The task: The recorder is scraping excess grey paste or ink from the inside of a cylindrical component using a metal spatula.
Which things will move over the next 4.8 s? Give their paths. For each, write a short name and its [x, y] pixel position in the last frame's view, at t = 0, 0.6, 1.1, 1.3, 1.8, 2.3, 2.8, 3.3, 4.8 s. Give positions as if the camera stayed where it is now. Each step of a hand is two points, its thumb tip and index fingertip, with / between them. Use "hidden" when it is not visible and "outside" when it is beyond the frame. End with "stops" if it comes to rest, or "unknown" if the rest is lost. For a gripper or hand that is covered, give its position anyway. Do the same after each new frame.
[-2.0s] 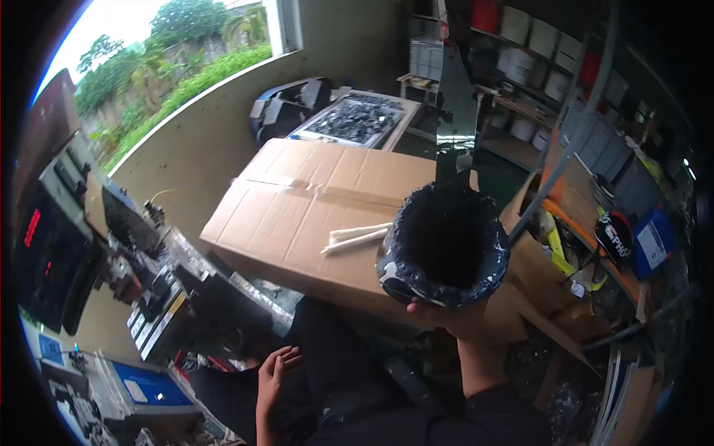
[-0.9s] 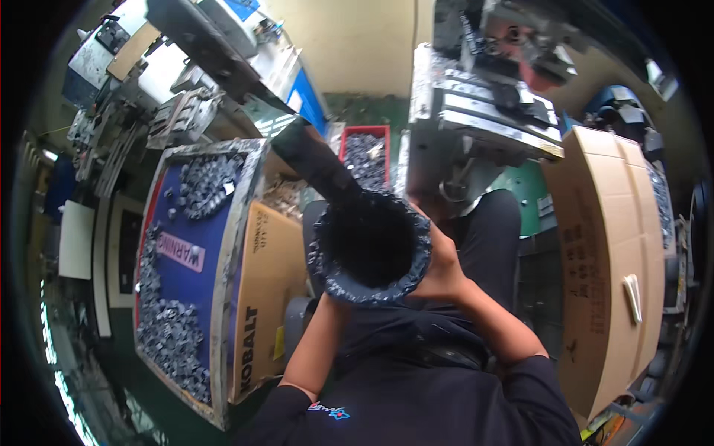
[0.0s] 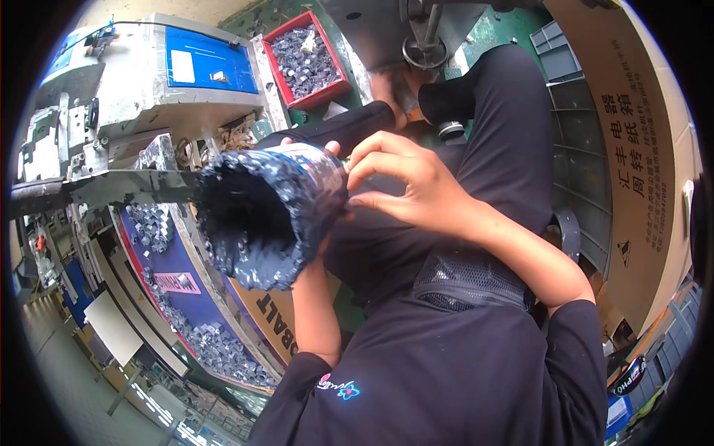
ink-crusted cylindrical can: [271, 214] [249, 195] [254, 185] [256, 178] [248, 175] [252, 174] [251, 171] stops
metal spatula with wooden handle: [106, 190] [107, 177] [118, 157] [119, 146] [117, 145] [114, 143] [112, 146] [117, 149] [120, 144]
blue-grey strip of dried ink film: [335, 198] [313, 187] [320, 184] [324, 179] [323, 169] [328, 173] [326, 169] [304, 170] [296, 175]
left hand: [262, 192]/[292, 144] [244, 184]/[281, 131] [251, 175]/[290, 127] [253, 173]/[292, 126] [246, 174]/[289, 123] [249, 177]/[295, 124] [246, 170]/[280, 124] [238, 178]/[277, 126] [240, 176]/[289, 126]
right hand: [363, 203]/[362, 183] [334, 180]/[339, 169] [342, 177]/[353, 168] [346, 173]/[352, 163] [364, 166]/[372, 141] [385, 173]/[404, 138] [403, 168]/[429, 136] [367, 168]/[364, 141] [337, 175]/[343, 152]

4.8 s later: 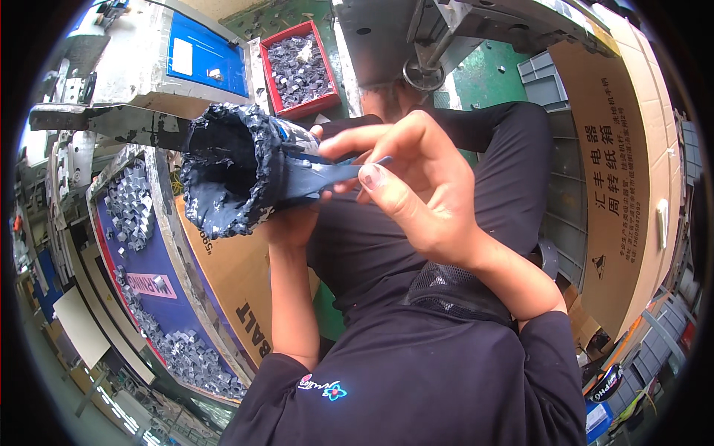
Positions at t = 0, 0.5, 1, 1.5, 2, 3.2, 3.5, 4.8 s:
ink-crusted cylindrical can: [245, 168] [250, 169] [252, 162] [254, 157] [255, 158] [254, 162] [254, 164] [247, 169]
metal spatula with wooden handle: [117, 123] [117, 115] [123, 104] [128, 97] [126, 95] [124, 101] [122, 103] [113, 122]
blue-grey strip of dried ink film: [321, 175] [316, 172] [314, 167] [321, 162] [324, 164] [333, 174] [335, 175] [333, 162]
left hand: [239, 176]/[292, 131] [255, 174]/[292, 132] [249, 168]/[290, 130] [244, 170]/[284, 130] [245, 167]/[283, 128] [249, 166]/[284, 128] [250, 169]/[282, 129] [241, 180]/[282, 135]
right hand: [364, 180]/[371, 159] [324, 181]/[330, 167] [323, 179]/[337, 182] [334, 175]/[345, 176] [342, 176]/[346, 177] [358, 175]/[381, 186] [361, 174]/[384, 184] [348, 170]/[346, 163]

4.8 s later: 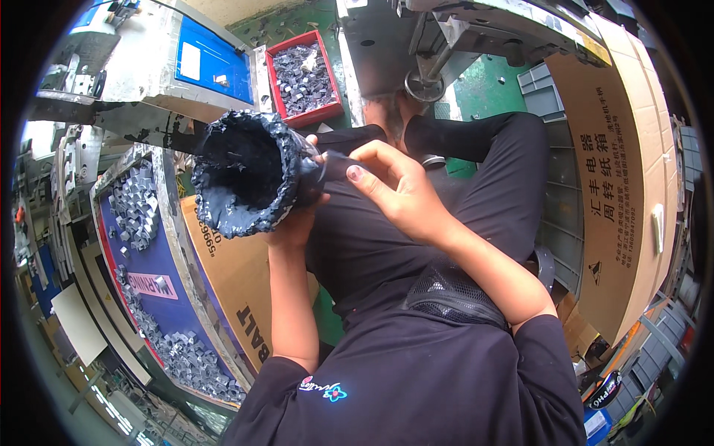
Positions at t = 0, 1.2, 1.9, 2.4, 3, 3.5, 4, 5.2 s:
ink-crusted cylindrical can: [254, 173] [269, 173] [273, 176] [267, 180] stops
metal spatula with wooden handle: [125, 119] [139, 102] [143, 108] [137, 112] [130, 119] [125, 125] [132, 120] [149, 121]
blue-grey strip of dried ink film: [338, 168] [334, 173] [343, 177] [360, 181] [380, 148] [371, 152] [380, 138] [351, 144]
left hand: [248, 184]/[288, 141] [274, 184]/[303, 140] [267, 186]/[300, 140] [287, 189]/[307, 143] unknown
right hand: [352, 177]/[350, 170] [346, 183]/[350, 178] [355, 176]/[357, 173] [379, 143]/[374, 145] [403, 130]/[384, 107] [387, 140]/[380, 122] [393, 135]/[391, 131] [394, 152]/[362, 131]

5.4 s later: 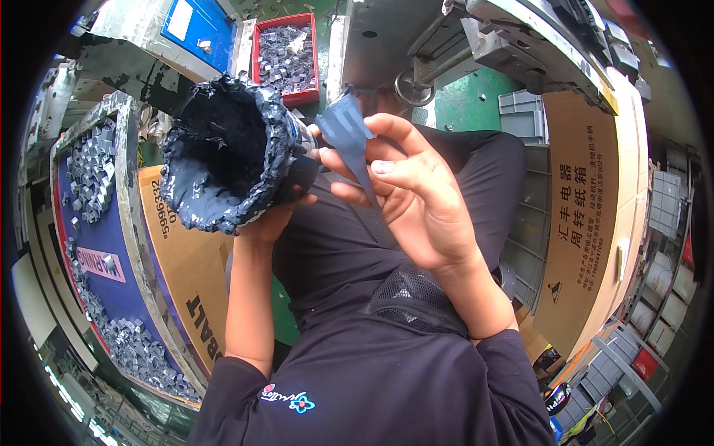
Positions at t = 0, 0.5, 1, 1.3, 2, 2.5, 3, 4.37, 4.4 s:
ink-crusted cylindrical can: [235, 155] [239, 153] [240, 151] [241, 151] [243, 150] [236, 152] [221, 158] [223, 166] [224, 165]
metal spatula with wooden handle: [126, 69] [127, 67] [130, 63] [130, 63] [132, 61] [123, 65] [105, 94] stops
blue-grey strip of dried ink film: [347, 134] [366, 131] [396, 150] [385, 120] [359, 125] [388, 124] [380, 153] [413, 140] [414, 140]
left hand: [234, 166]/[286, 134] [239, 163]/[289, 126] [232, 155]/[287, 120] [239, 158]/[292, 124] [234, 160]/[292, 126] [224, 156]/[283, 119] [208, 165]/[267, 123] [208, 176]/[262, 132] [208, 175]/[262, 132]
right hand: [389, 163]/[368, 119] [380, 160]/[376, 119] [397, 149]/[409, 133] [393, 149]/[398, 125] [393, 162]/[393, 117] [389, 149]/[390, 117] [379, 162]/[385, 148] [404, 150]/[407, 122] [407, 152]/[409, 123]

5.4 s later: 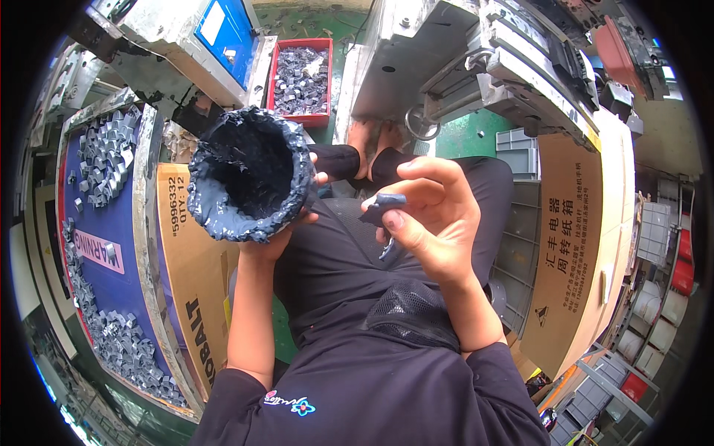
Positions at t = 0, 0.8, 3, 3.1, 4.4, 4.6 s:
ink-crusted cylindrical can: [251, 175] [254, 177] [252, 139] [255, 142] [245, 198] [244, 206]
metal spatula with wooden handle: [147, 72] [151, 72] [146, 17] [146, 15] [119, 108] [117, 119]
blue-grey strip of dried ink film: [383, 210] [392, 226] [670, 312] [681, 290] hidden hidden
left hand: [246, 181]/[288, 148] [249, 181]/[291, 148] [244, 140]/[279, 117] [245, 146]/[285, 120] unknown
right hand: [388, 219]/[398, 174] [397, 221]/[394, 204] [669, 318]/[683, 296] [677, 298]/[689, 278] [366, 141]/[365, 136] [345, 114]/[344, 111]

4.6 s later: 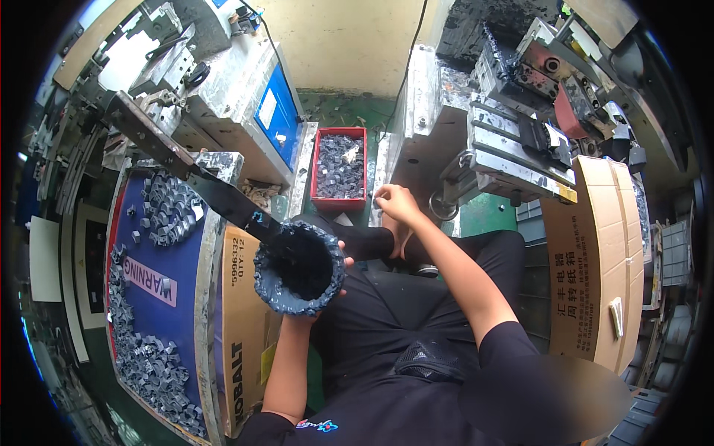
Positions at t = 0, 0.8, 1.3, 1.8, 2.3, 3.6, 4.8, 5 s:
ink-crusted cylindrical can: [299, 269] [307, 271] [321, 258] [373, 271] [397, 288] stops
metal spatula with wooden handle: [199, 178] [203, 174] [232, 149] [355, 135] [450, 203] [462, 234] [473, 251] [472, 253]
left hand: [281, 255]/[325, 239] [275, 259]/[319, 240] [291, 257]/[323, 242] [327, 239]/[367, 228] [354, 250]/[384, 246] [358, 253]/[389, 257] [356, 251]/[385, 253] [355, 249]/[384, 251]
right hand: [379, 200]/[378, 198] [409, 251]/[408, 253] [424, 283]/[421, 273] [439, 212]/[435, 124] [545, 128]/[468, 128] [592, 169]/[526, 184] [621, 167]/[561, 221] [624, 175]/[554, 224]

